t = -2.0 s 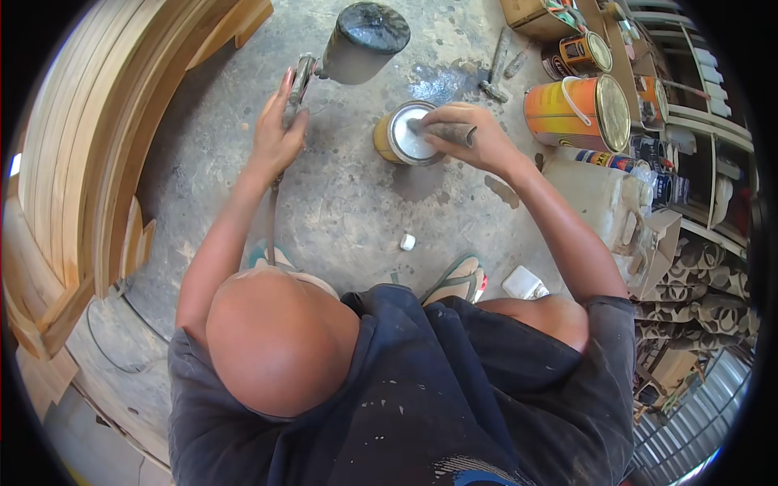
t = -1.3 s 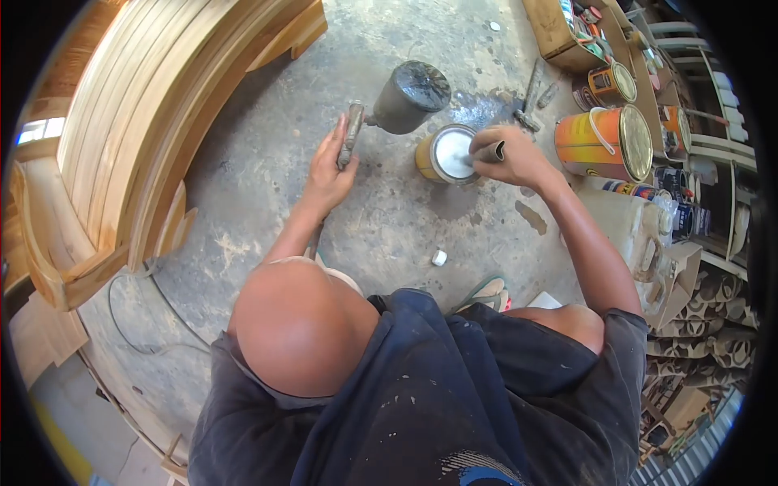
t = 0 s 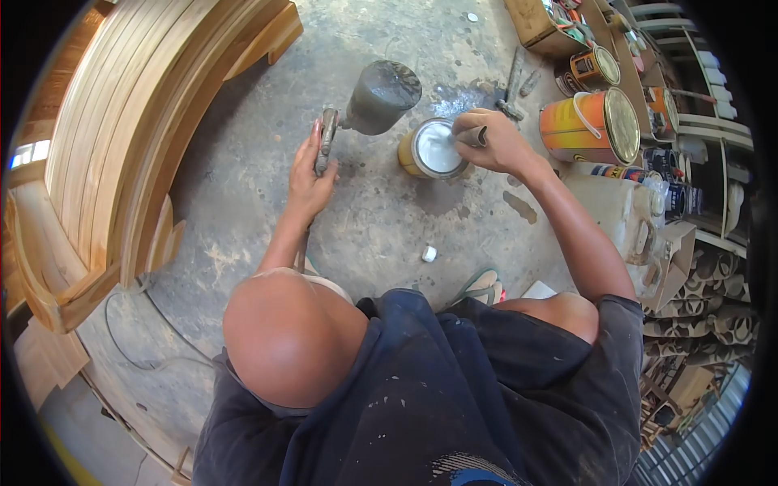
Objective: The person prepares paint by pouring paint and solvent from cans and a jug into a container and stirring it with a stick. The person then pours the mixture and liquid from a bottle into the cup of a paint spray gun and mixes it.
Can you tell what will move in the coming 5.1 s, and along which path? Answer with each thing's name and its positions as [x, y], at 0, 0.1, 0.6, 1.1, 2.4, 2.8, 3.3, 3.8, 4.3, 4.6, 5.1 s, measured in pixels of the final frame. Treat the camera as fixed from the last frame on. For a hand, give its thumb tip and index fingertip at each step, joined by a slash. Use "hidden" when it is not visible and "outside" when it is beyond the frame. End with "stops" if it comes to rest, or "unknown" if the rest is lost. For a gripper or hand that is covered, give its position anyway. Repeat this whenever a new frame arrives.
paint spray gun with dark cup: [363, 113] [362, 113] [362, 114] [364, 116] [349, 129] [327, 115] [330, 97] [334, 117] [339, 127] [339, 129] [335, 136]
round black spray cup lid: [393, 84] [391, 84] [390, 85] [391, 88] [507, 175] stops
long stirring stick: [468, 137] [465, 142] [459, 142] [458, 135] [457, 119] stops
small white plastic bottle: [539, 292] [539, 292] [539, 292] [539, 292] [539, 292] [539, 292] [539, 292] [528, 228] [497, 207] [501, 199] [525, 230]
left hand: [332, 167]/[321, 125] [330, 167]/[320, 125] [330, 166]/[320, 122] [330, 172]/[322, 125] [317, 176]/[316, 142] [311, 167]/[312, 149] [313, 149]/[316, 131] [315, 165]/[315, 148] [321, 171]/[320, 158] [322, 174]/[322, 162] [318, 174]/[319, 166]
right hand: [459, 146]/[456, 134] [459, 159]/[458, 150] [451, 158]/[449, 146] [445, 148]/[449, 133] [495, 191]/[513, 167] [528, 208]/[549, 187] [546, 317]/[559, 328] [517, 244]/[544, 236] [459, 241]/[479, 219] [489, 212]/[517, 191] [507, 250]/[534, 247]

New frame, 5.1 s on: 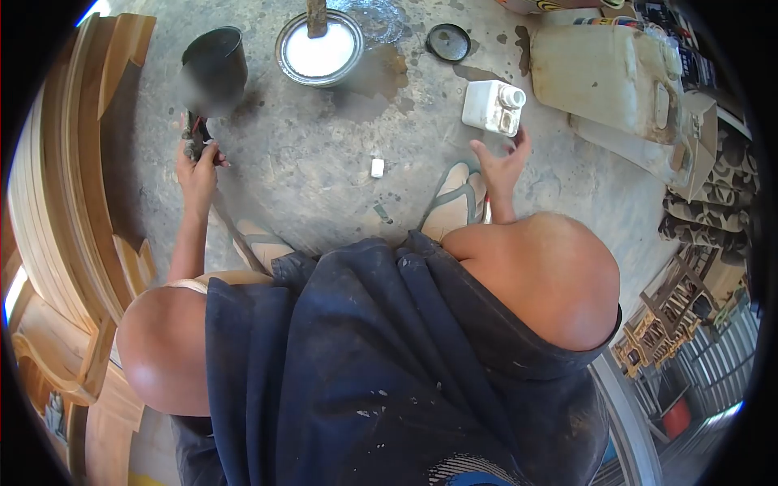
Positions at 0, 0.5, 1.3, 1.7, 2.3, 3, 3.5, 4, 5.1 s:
paint spray gun with dark cup: [212, 96] [209, 94] [215, 91] [222, 98] [222, 102] [222, 99] [224, 96] [225, 95] [195, 90]
small white plastic bottle: [492, 107] [492, 107] [497, 92] [468, 85] [457, 82] [456, 82] [456, 81] [457, 79] [515, 92]
small white bottle cap: [377, 168] [398, 117] [424, 74] stops
left hand: [211, 143]/[211, 134] [211, 144]/[212, 134] [214, 143]/[214, 131] [214, 146]/[210, 128] [213, 153]/[191, 121] [213, 153]/[191, 118] [214, 153]/[192, 119] [215, 154]/[193, 119] [181, 140]/[159, 116]
right hand: [477, 137]/[515, 127] [396, 125]/[393, 104] [468, 107]/[517, 101] [470, 114]/[482, 74] [468, 110]/[461, 68] [471, 107]/[458, 67] [472, 105]/[457, 67] [474, 101]/[456, 65] [493, 129]/[533, 130]

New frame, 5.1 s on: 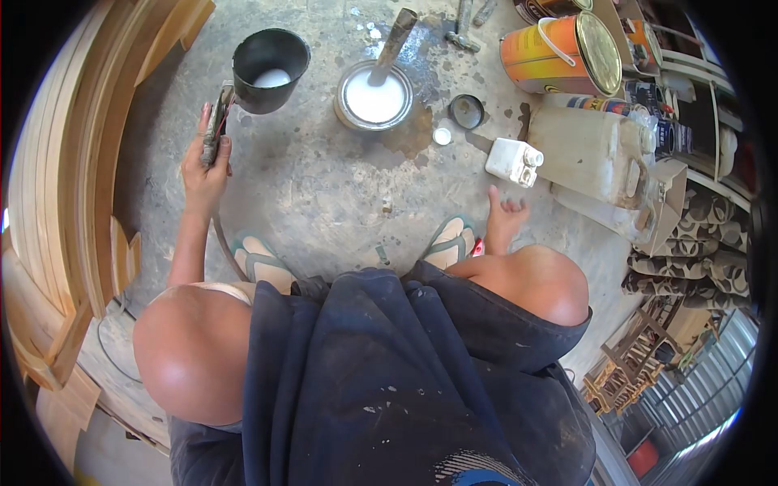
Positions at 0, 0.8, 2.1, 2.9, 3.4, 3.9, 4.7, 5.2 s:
paint spray gun with dark cup: [253, 96] [270, 117] [425, 90] [426, 88] [427, 89] [410, 67] [386, 61] [381, 78]
long stirring stick: [393, 47] [394, 48] [613, 41] [613, 27] [608, 18] [599, 34] [497, 36] [496, 32]
small open yellow paint can: [373, 97] [362, 100] [570, 83] [580, 81] [587, 91] [572, 62] [507, 72] [500, 48]
left hand: [226, 140]/[210, 108] [236, 164]/[227, 128] [357, 116]/[370, 74] [363, 117]/[370, 73] [363, 116]/[371, 73] [356, 102]/[354, 62] [336, 101]/[335, 57] [330, 114]/[329, 68]
right hand: [489, 192]/[521, 195] [366, 128]/[359, 60] [549, 112]/[568, 26] [556, 106]/[564, 15] [554, 101]/[559, 13] [518, 78]/[555, 10] [459, 82]/[483, 33] [437, 142]/[444, 124]

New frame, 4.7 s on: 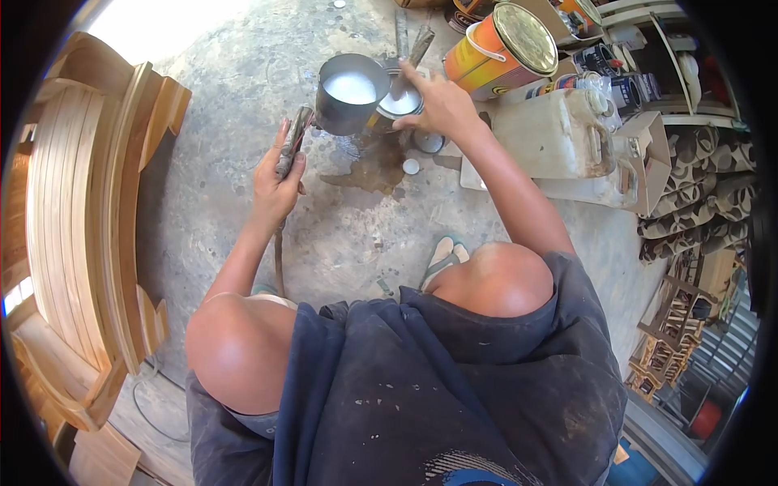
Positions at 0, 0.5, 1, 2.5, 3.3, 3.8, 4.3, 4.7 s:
paint spray gun with dark cup: [332, 117] [332, 132] [360, 138] [298, 134] [315, 136] [360, 135] [359, 135] [341, 130]
long stirring stick: [411, 64] [407, 62] [407, 62] [407, 62] [445, 98] [475, 67] [378, 73] [449, 66]
small white bottle cap: [411, 166] [410, 164] [430, 91] [425, 171] stops
left hand: [301, 160]/[291, 125] [300, 172]/[289, 135] [320, 176]/[313, 137] [271, 178]/[256, 142] [288, 181]/[276, 147] [321, 173]/[312, 136] [319, 175]/[310, 137] [305, 171]/[296, 136]
right hand: [402, 115]/[408, 65] [407, 173]/[409, 155] [436, 108]/[423, 77] [417, 121]/[437, 107] [459, 87]/[471, 90] [534, 56]/[542, 53] [419, 68]/[434, 53] [517, 42]/[524, 43]

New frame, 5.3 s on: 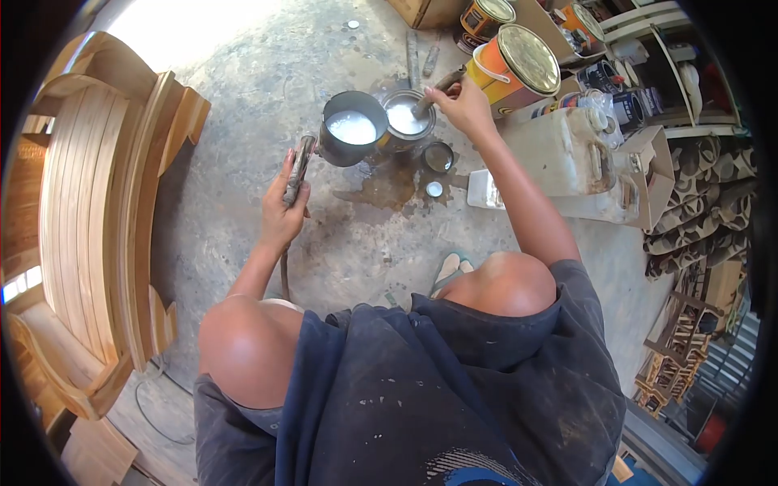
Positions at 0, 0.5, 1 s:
paint spray gun with dark cup: [336, 148] [276, 151] [204, 174]
round black spray cup lid: [438, 157] [427, 156] [112, 160]
long stirring stick: [442, 89] [414, 89] [414, 89]
left hand: [305, 188]/[295, 151] [256, 205]/[236, 170] [203, 229]/[172, 201]
right hand: [432, 92]/[449, 92] [432, 169]/[445, 140] [166, 162]/[164, 90]

